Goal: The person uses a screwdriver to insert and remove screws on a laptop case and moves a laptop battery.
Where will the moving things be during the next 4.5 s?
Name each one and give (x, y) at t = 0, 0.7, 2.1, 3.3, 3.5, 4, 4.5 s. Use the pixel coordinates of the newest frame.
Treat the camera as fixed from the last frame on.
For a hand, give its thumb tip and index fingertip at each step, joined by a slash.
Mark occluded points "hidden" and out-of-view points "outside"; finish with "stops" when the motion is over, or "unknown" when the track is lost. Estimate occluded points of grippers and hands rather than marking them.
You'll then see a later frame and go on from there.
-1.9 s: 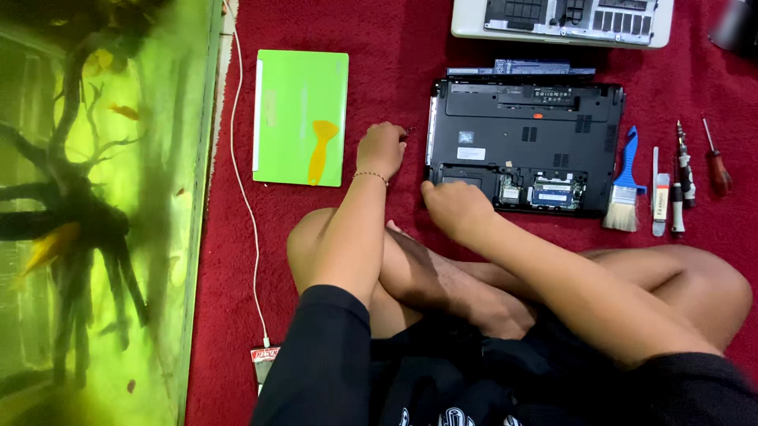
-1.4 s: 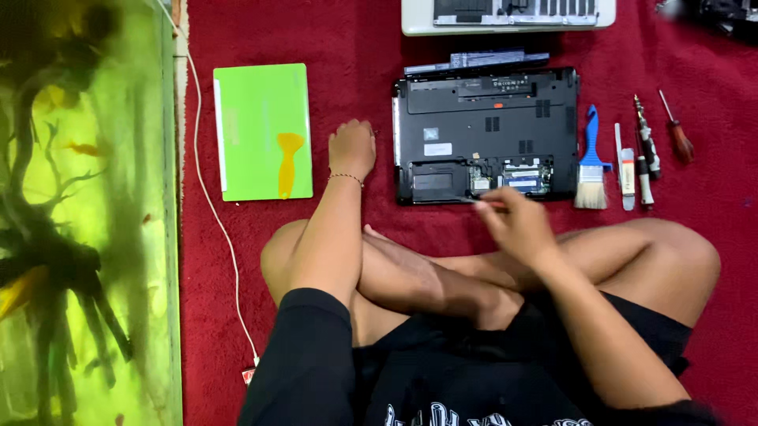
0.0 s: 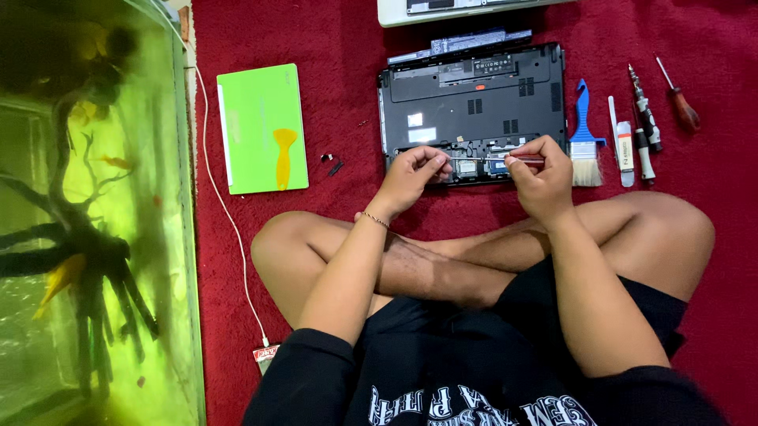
thin red-handled precision screwdriver: (502, 159) (500, 159) (503, 163) (544, 157) (612, 129) (604, 119) (583, 119)
left hand: (442, 158)/(449, 157) (441, 156)/(447, 156) (446, 160)/(450, 160) (459, 165)/(455, 146) (500, 168)/(498, 146) (543, 154)/(551, 127) (543, 155)/(553, 127)
right hand: (511, 158)/(514, 152) (504, 161)/(509, 154) (504, 166)/(510, 159) (548, 159)/(555, 151) (620, 130)/(631, 126) (601, 122)/(614, 115) (581, 123)/(597, 114)

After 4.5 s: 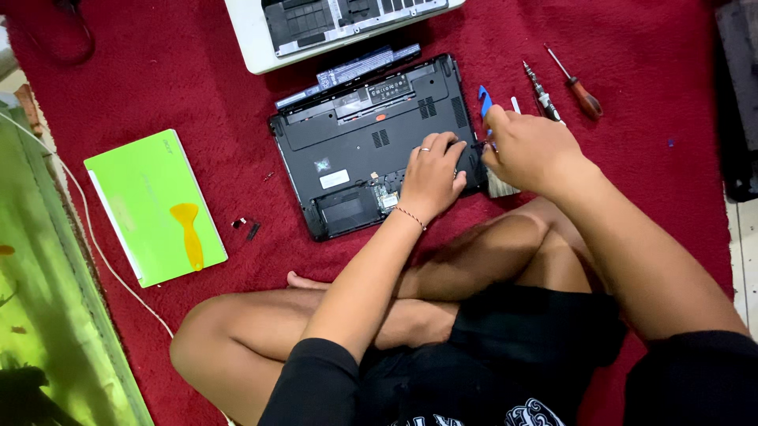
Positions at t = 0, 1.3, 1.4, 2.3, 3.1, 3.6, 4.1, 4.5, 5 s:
thin red-handled precision screwdriver: (488, 141) hidden hidden hidden (363, 204) (372, 195) (348, 171) (346, 172) (394, 163)
left hand: (462, 176)/(464, 146) (489, 140)/(482, 83) (495, 150)/(498, 96) (439, 161)/(444, 132) (280, 177)/(279, 171) (269, 171)/(271, 168) (285, 170)/(293, 165) (291, 176)/(297, 171) (308, 179)/(306, 163)
right hand: (486, 146)/(500, 133) (508, 134)/(507, 129) (484, 125)/(512, 130) (485, 142)/(485, 141) (372, 204)/(364, 197) (384, 198)/(377, 188) (362, 170)/(358, 163) (359, 170)/(355, 165) (405, 164)/(401, 157)

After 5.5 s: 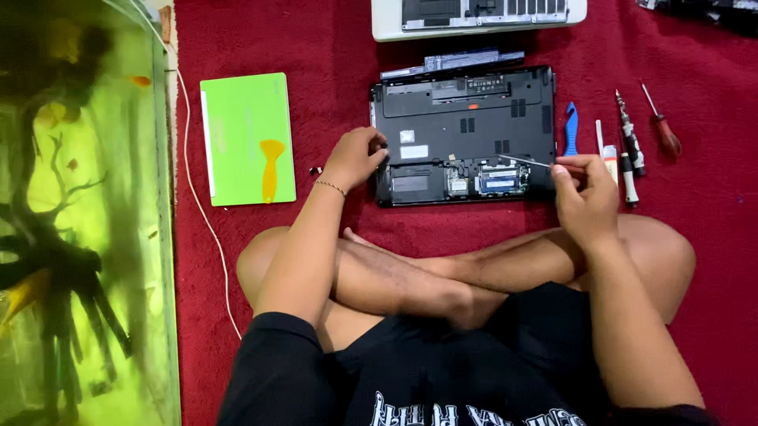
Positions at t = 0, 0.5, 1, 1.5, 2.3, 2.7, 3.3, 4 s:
thin red-handled precision screwdriver: (550, 166) (543, 135) (543, 125) (539, 126) (539, 124) (539, 133) (538, 138) (551, 142)
left hand: (385, 152)/(384, 144) (455, 92)/(456, 82) (454, 92)/(459, 74) (453, 96)/(457, 80) (456, 90)/(456, 87) (476, 128)/(472, 118) (484, 139)/(479, 127) (491, 154)/(483, 122)
right hand: (560, 166)/(561, 161) (550, 137)/(550, 130) (551, 126)/(552, 117) (548, 128)/(547, 120) (546, 126)/(546, 119) (550, 133)/(549, 127) (548, 136)/(546, 129) (565, 139)/(563, 132)

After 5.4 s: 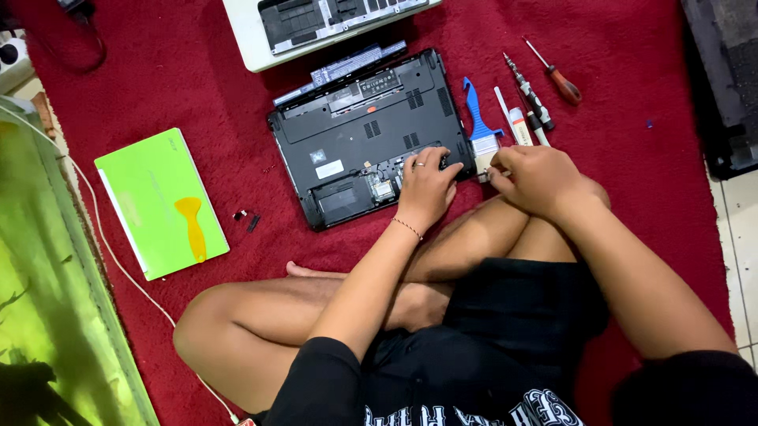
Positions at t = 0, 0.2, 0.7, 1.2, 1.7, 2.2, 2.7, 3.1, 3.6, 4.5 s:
left hand: (450, 184)/(457, 168) (452, 183)/(457, 168) (456, 181)/(458, 170) (459, 180)/(457, 170) (460, 181)/(460, 168) (483, 173)/(483, 125) (477, 163)/(480, 111) (477, 163)/(483, 116) (483, 166)/(488, 160) (447, 185)/(450, 135)
right hand: (495, 172)/(502, 166) (499, 168)/(504, 163) (494, 170)/(499, 164) (490, 171)/(497, 167) (483, 171)/(495, 166) (476, 161)/(495, 157) (477, 159)/(485, 135) (476, 158)/(485, 124) (471, 167)/(481, 143) (476, 159)/(487, 155)

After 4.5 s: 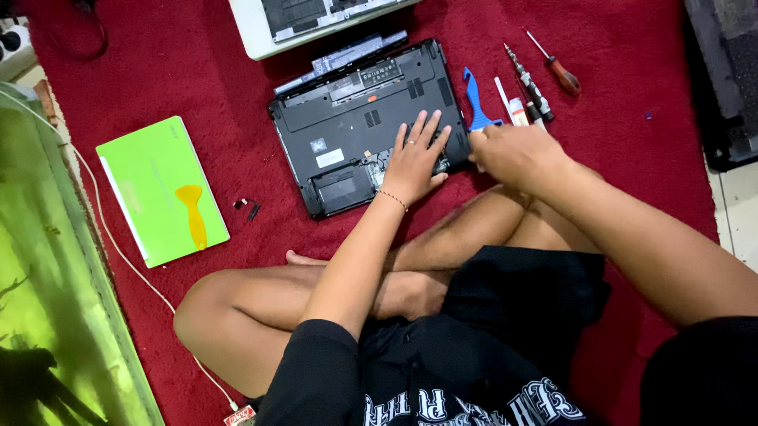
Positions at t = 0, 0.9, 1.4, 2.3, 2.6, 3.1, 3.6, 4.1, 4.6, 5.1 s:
black laptop access cover panel: (338, 12) (338, 12) (338, 12) (338, 12) (338, 12) (338, 12) (338, 12) (338, 12) (343, 6) (359, 132)
left hand: (444, 178)/(448, 128) (456, 168)/(460, 133) (455, 174)/(467, 135) (446, 187)/(457, 142) (331, 205)/(306, 169) (303, 176)/(283, 156) (304, 185)/(287, 164) (278, 108)/(258, 81) (278, 46)/(261, 24) (287, 173)/(267, 159)
right hand: (473, 152)/(485, 148) (475, 156)/(484, 147) (472, 162)/(470, 161) (482, 93)/(495, 88) (478, 106)/(493, 102) (431, 109)/(450, 84) (429, 115)/(448, 91) (411, 56)/(423, 14) (404, 1)/outside (437, 120)/(441, 92)

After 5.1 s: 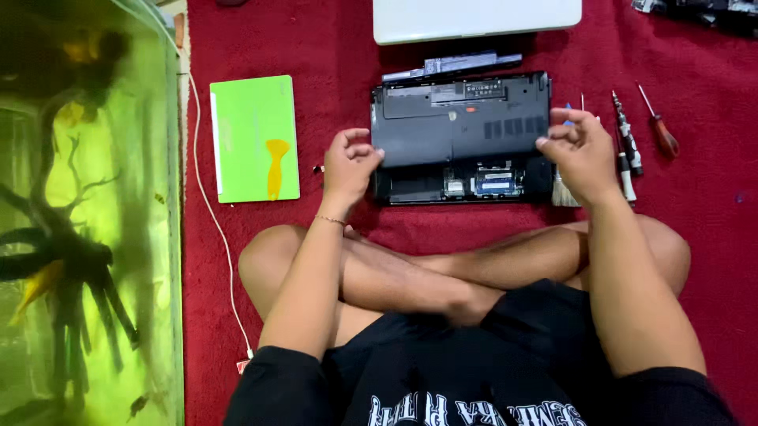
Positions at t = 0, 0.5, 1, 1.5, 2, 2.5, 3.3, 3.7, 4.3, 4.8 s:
black laptop access cover panel: (461, 134) (458, 165) (455, 178) stops
left hand: (382, 152)/(367, 135) (391, 176)/(391, 151) (391, 183)/(389, 168) (391, 181)/(387, 166) (390, 176)/(389, 159) (395, 194)/(393, 164) (396, 196)/(385, 155) (403, 206)/(404, 168) (417, 250)/(408, 191) (417, 251)/(410, 193)
right hand: (540, 142)/(552, 117) (517, 180)/(524, 138) (517, 186)/(522, 151) (516, 188)/(521, 157) (518, 186)/(518, 156) (520, 186)/(545, 142) (449, 205)/(441, 179) (453, 203)/(442, 177) (442, 213)/(421, 179) (494, 220)/(484, 176)

